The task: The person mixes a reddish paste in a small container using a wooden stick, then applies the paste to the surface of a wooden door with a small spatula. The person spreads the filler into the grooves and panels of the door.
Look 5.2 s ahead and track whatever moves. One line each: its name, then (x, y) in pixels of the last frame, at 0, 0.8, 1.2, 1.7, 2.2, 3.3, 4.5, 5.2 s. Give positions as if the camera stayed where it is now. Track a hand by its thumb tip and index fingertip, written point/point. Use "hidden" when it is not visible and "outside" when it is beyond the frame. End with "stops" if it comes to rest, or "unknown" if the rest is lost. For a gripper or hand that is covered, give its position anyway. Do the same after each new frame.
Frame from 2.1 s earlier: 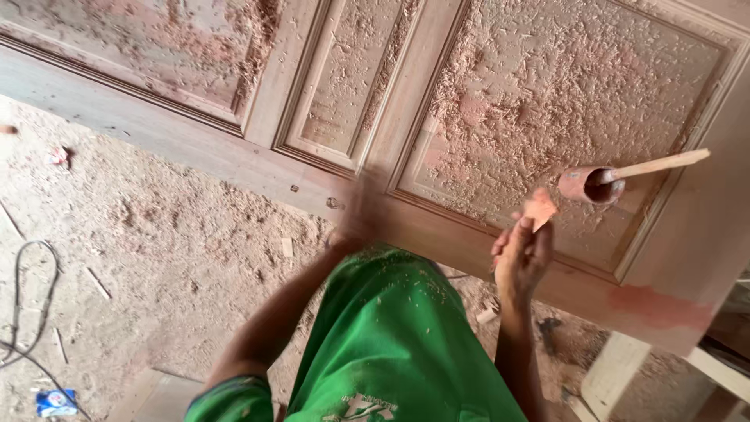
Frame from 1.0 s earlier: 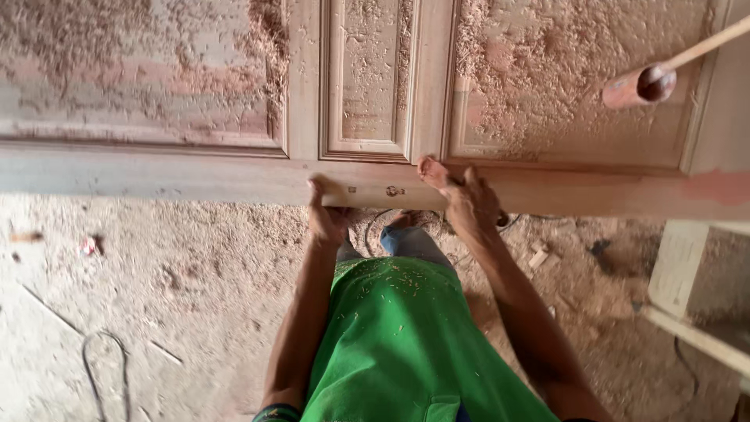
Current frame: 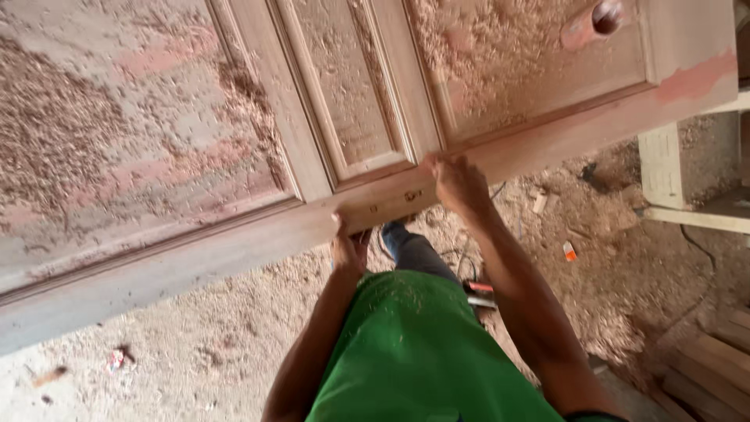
small putty spatula with dark handle: (437, 168) (432, 166) (429, 171) (331, 210) (314, 210) (318, 223) (375, 103) (471, 89)
left hand: (335, 200)/(348, 194) (331, 197)/(356, 194) (333, 209)/(344, 202) (251, 240)/(265, 221) (251, 238)/(272, 225) (256, 236)/(271, 231) (320, 119)/(312, 114) outside
right hand: (430, 168)/(426, 173) (432, 175)/(428, 180) (425, 170)/(422, 163) (318, 221)/(295, 190) (307, 213)/(300, 214) (319, 231)/(306, 218) (372, 93)/(363, 113) (475, 94)/(459, 105)

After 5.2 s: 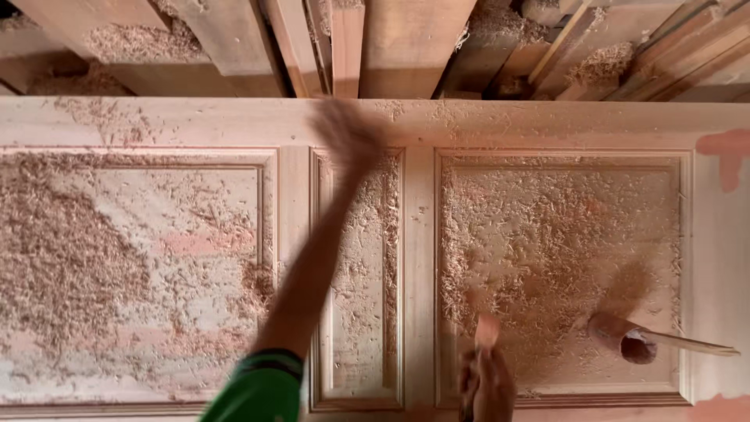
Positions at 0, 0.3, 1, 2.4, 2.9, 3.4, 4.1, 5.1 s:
small putty spatula with dark handle: (483, 346) (474, 325) (480, 194) (441, 147) (434, 161) (371, 167) (295, 164) (300, 159)
left hand: (364, 110)/(349, 95) (504, 188)/(513, 165) (467, 238)/(475, 207) (190, 294)/(159, 275) (193, 299)/(153, 280) (188, 298)/(158, 281) (196, 303)/(148, 281) (186, 313)/(133, 291)
right hand: (484, 355)/(466, 354) (482, 327)/(461, 325) (489, 191)/(467, 191) (434, 155)/(424, 156) (436, 173)/(429, 165) (355, 166)/(370, 159) (282, 164)/(286, 165) (284, 174)/(287, 167)

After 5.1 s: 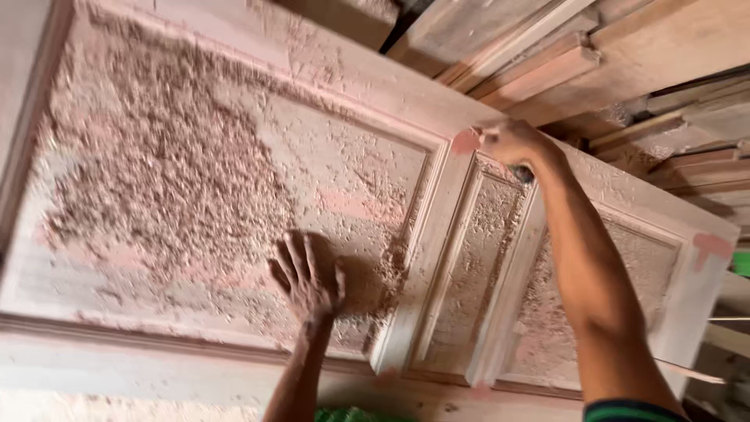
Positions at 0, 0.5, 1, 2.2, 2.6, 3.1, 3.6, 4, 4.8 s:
small putty spatula with dark handle: (489, 142) (468, 152) (488, 193) (492, 353) (454, 374) (387, 365) (393, 362) (392, 359) (390, 356)
left hand: (350, 251)/(296, 214) (350, 252)/(299, 215) (355, 254)/(308, 219) outside outside (325, 401)/(329, 392) (328, 396)/(331, 395) stops
right hand: (472, 150)/(459, 142) (454, 154)/(450, 152) (457, 192)/(456, 187) (501, 350)/(483, 357) (453, 374)/(444, 380) (389, 366)/(384, 357) (404, 363)/(377, 366) (397, 357)/(373, 365) (400, 358)/(372, 365)

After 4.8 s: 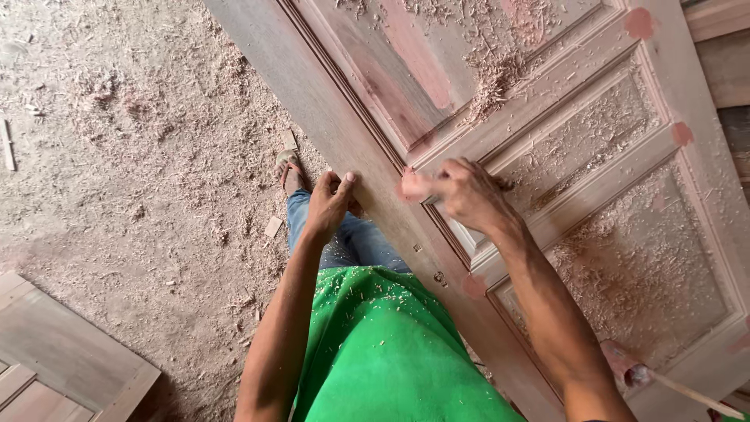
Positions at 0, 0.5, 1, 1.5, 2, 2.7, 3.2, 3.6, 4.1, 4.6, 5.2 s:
small putty spatula with dark handle: (431, 184) (440, 154) (429, 144) (431, 146) (426, 147) (425, 148) (426, 148) (423, 145) (424, 148) (434, 141) (423, 149)
right hand: (439, 194)/(408, 181) (432, 149)/(430, 147) (414, 137)/(408, 140) (396, 149)/(408, 151) (409, 139)/(402, 146) (402, 144)/(399, 155) (408, 138)/(397, 137) (420, 138)/(402, 149) (408, 139)/(403, 151) (408, 138)/(403, 143) (400, 142)/(391, 143)

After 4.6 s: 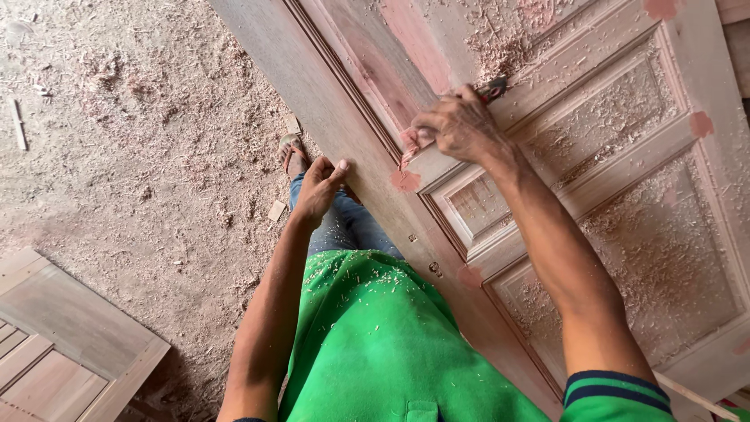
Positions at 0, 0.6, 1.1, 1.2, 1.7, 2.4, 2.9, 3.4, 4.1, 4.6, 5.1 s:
small putty spatula with dark handle: (434, 127) (421, 135) (429, 135) (428, 135) (424, 140) (421, 146) (426, 131) (434, 114) (502, 179) (580, 289) (651, 391)
small paste container with wooden stirring stick: hidden hidden hidden hidden hidden (635, 371) (635, 371) (635, 371) hidden hidden (662, 373)
left hand: (352, 149)/(351, 160) (352, 150)/(350, 156) (353, 150)/(348, 162) (352, 148)/(347, 162) (352, 148)/(350, 159) (351, 148)/(349, 160) (352, 147)/(349, 161) (347, 153)/(316, 145) (384, 178)/(387, 141) (287, 159)/(278, 162) (270, 165)/(262, 159)
right hand: (406, 123)/(402, 129) (397, 128)/(388, 129) (423, 116)/(400, 133) (416, 126)/(397, 134) (405, 135)/(382, 144) (392, 159)/(398, 146) (400, 123)/(394, 121) (421, 99)/(415, 106) (503, 169)/(500, 157) (603, 268)/(613, 269) (675, 360)/(676, 368)

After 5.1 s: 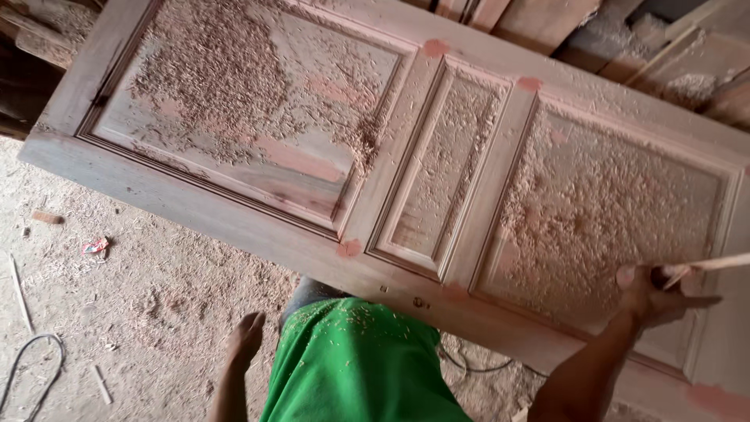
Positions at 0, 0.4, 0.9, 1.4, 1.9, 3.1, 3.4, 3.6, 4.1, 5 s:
small putty spatula with dark handle: (694, 302) hidden hidden hidden hidden hidden (210, 159) (205, 160) (216, 166) (190, 182)
small paste container with wooden stirring stick: (652, 279) (508, 216) (242, 257) (186, 147) (162, 106) (162, 99) stops
left hand: (268, 303)/(265, 303) (271, 314)/(272, 324) (244, 343)/(248, 340) (159, 360)/(165, 366) (56, 298)/(74, 304) unknown
right hand: (685, 262)/(695, 268) (489, 218)/(497, 213) (271, 268)/(282, 215) (230, 136)/(255, 116) (210, 106)/(235, 51) (193, 134)/(230, 94) (185, 141)/(219, 101) (183, 144)/(214, 105) (197, 153)/(224, 117) (175, 186)/(209, 152)

